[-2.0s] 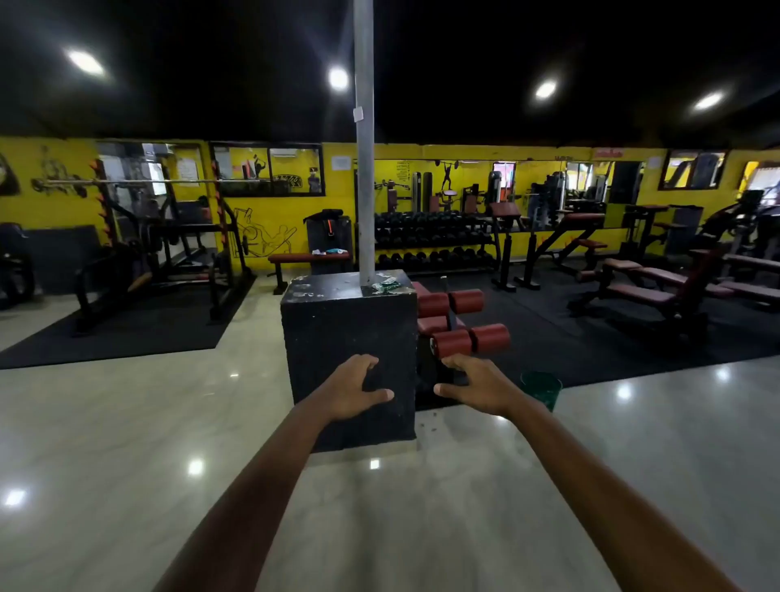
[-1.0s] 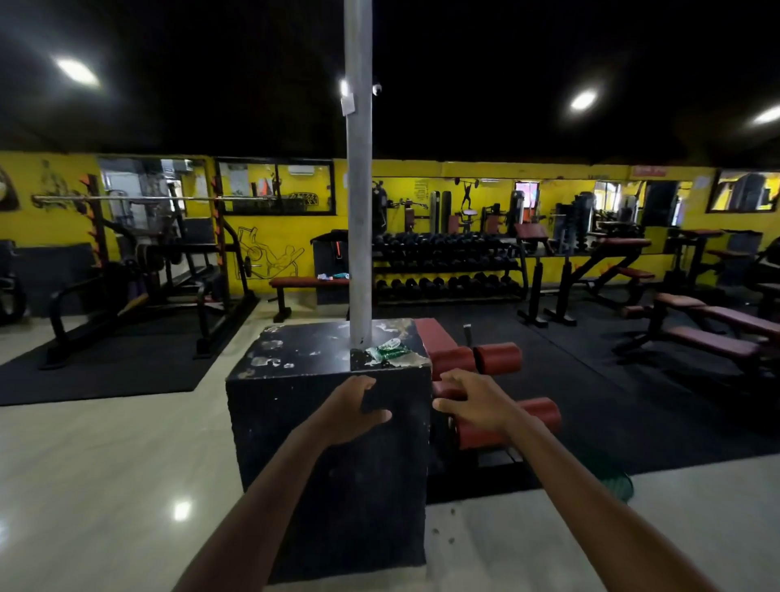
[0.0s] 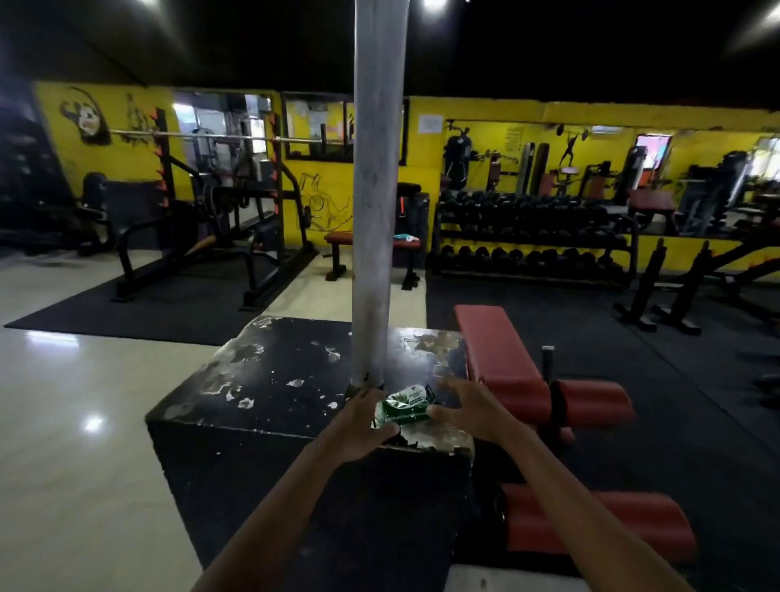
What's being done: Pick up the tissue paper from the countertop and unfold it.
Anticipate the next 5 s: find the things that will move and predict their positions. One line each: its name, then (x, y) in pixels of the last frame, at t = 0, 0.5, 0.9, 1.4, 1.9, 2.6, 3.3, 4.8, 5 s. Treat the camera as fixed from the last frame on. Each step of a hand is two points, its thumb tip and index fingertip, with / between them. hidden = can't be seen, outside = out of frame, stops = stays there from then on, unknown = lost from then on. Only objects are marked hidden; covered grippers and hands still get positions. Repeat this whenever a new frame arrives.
white tissue paper: hidden hidden hidden (406, 399) (412, 389) (430, 363) (402, 367) hidden hidden
left hand: (397, 426)/(387, 394) (429, 405)/(415, 391) (402, 384)/(400, 401) (397, 387)/(393, 402) (396, 389)/(396, 401) (401, 390)/(398, 396) (342, 424)/(327, 422) unknown
right hand: (431, 414)/(436, 392) (429, 377)/(429, 359) (421, 393)/(413, 382) (413, 392)/(411, 391) (420, 377)/(419, 375) (431, 345)/(431, 343) (391, 344)/(393, 345) unknown

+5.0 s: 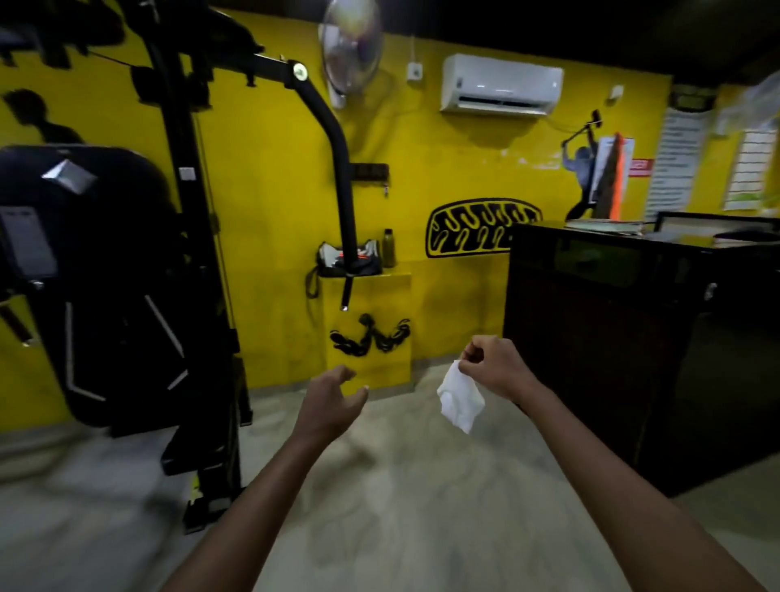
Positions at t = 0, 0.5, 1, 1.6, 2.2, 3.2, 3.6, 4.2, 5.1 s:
white tissue paper: (461, 398) (392, 332) (333, 291) (317, 277) (314, 270) (318, 262) (315, 261) stops
left hand: (366, 386)/(352, 374) (330, 327)/(318, 321) (290, 291)/(282, 287) (283, 271)/(278, 268) (311, 263)/(312, 260) (313, 257)/(312, 256) (308, 257)/(310, 257) (310, 254)/(310, 247) (299, 251)/(309, 245)
right hand: (461, 363)/(465, 364) (388, 308)/(390, 309) (335, 275)/(336, 273) (318, 263)/(321, 264) (317, 259)/(318, 259) (323, 258)/(322, 255) (326, 255)/(320, 253) (324, 255)/(319, 249) (327, 251)/(330, 250)

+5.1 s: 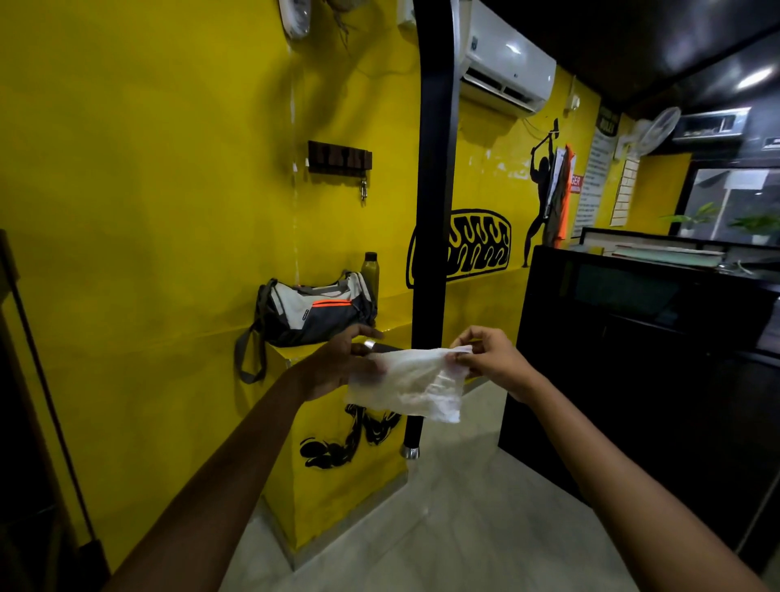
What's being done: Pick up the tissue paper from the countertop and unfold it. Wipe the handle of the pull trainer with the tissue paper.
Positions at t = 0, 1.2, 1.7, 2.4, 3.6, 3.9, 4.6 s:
white tissue paper: (409, 383) (421, 368) (410, 374) (394, 349) (401, 359) (396, 369) (400, 354)
left hand: (387, 372)/(387, 339) (400, 337)/(391, 350) (408, 335)/(402, 343) (381, 342)/(380, 337) (385, 350)/(373, 352) (393, 351)/(377, 351) (373, 330)/(382, 328)
right hand: (449, 356)/(454, 352) (431, 330)/(436, 340) (412, 335)/(408, 330) (415, 353)/(418, 351) (441, 331)/(438, 332) (413, 366)/(418, 367) (444, 346)/(431, 352)

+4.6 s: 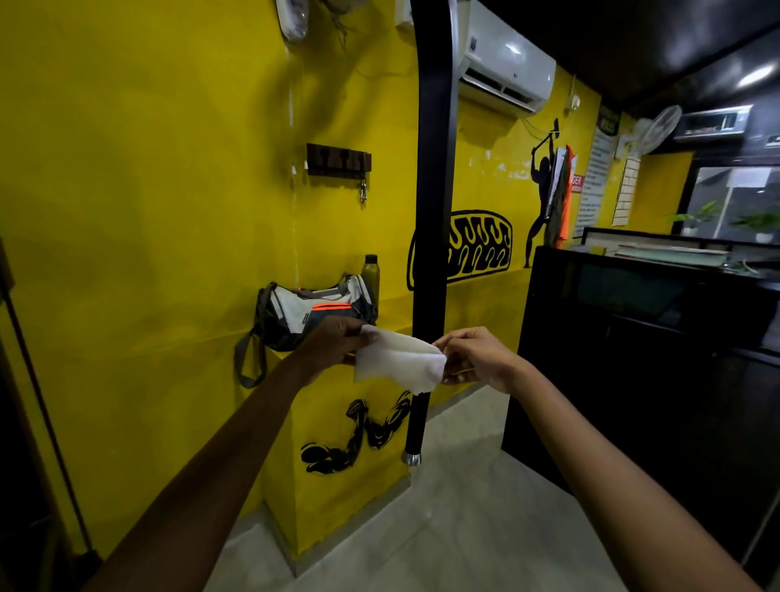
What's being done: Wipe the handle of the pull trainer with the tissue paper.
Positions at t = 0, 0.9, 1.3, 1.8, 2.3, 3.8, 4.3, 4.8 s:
white tissue paper: (400, 360) (395, 349) (390, 347) (396, 347) (400, 349) hidden hidden hidden
left hand: (372, 336)/(381, 333) (393, 327)/(387, 340) (380, 338)/(384, 341) (390, 349)/(394, 341) (386, 340)/(397, 341) (431, 300)/(433, 261) (430, 303)/(432, 262) (433, 313)/(435, 266)
right hand: (445, 351)/(432, 357) (403, 323)/(410, 333) (401, 331)/(403, 321) (401, 345)/(406, 346) (408, 337)/(406, 337) (405, 400)/(408, 396) (411, 404)/(410, 398) (401, 416)/(408, 410)

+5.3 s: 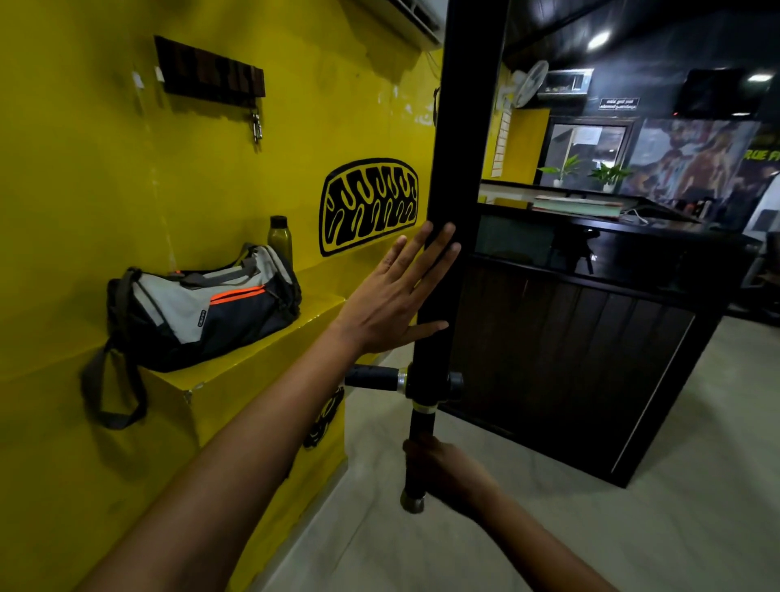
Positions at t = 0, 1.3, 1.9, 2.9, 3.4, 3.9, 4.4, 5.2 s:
white tissue paper: hidden (442, 439) (431, 446) (422, 474) (435, 454) (437, 461) (434, 472) (446, 419)
left hand: (449, 317)/(448, 243) (448, 317)/(448, 243) (448, 318)/(449, 246) (446, 321)/(449, 244) (445, 328)/(449, 244) (445, 328)/(447, 244) (445, 327)/(447, 245) (438, 355)/(439, 275)
right hand: (408, 463)/(405, 452) (441, 426)/(438, 433) (435, 437)/(435, 429) (427, 470)/(427, 468) (440, 451)/(437, 448) (436, 455)/(433, 451) (431, 466)/(430, 469) (443, 419)/(435, 409)

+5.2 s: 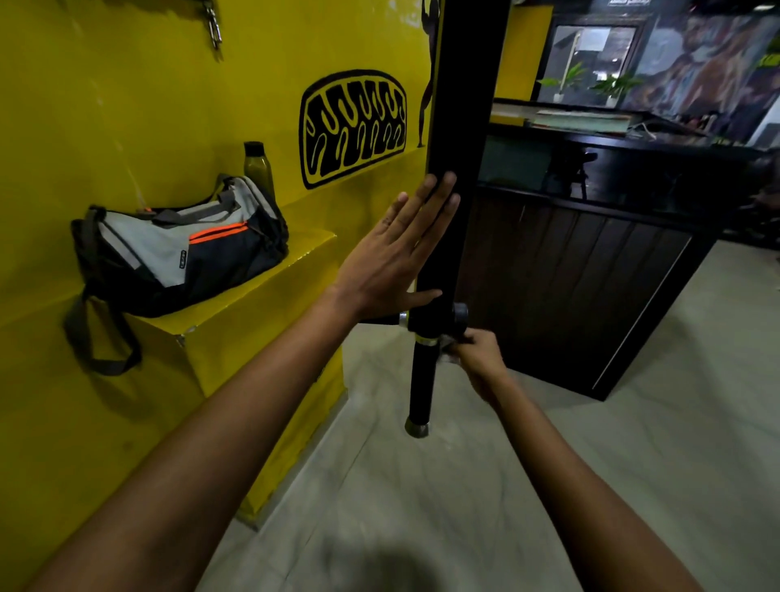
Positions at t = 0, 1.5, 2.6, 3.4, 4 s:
white tissue paper: (448, 349) (437, 405) hidden hidden hidden
right hand: (446, 349)/(438, 340) (436, 400)/(430, 396) (425, 397)/(412, 368) (447, 431)/(427, 412) (437, 396)/(444, 409)

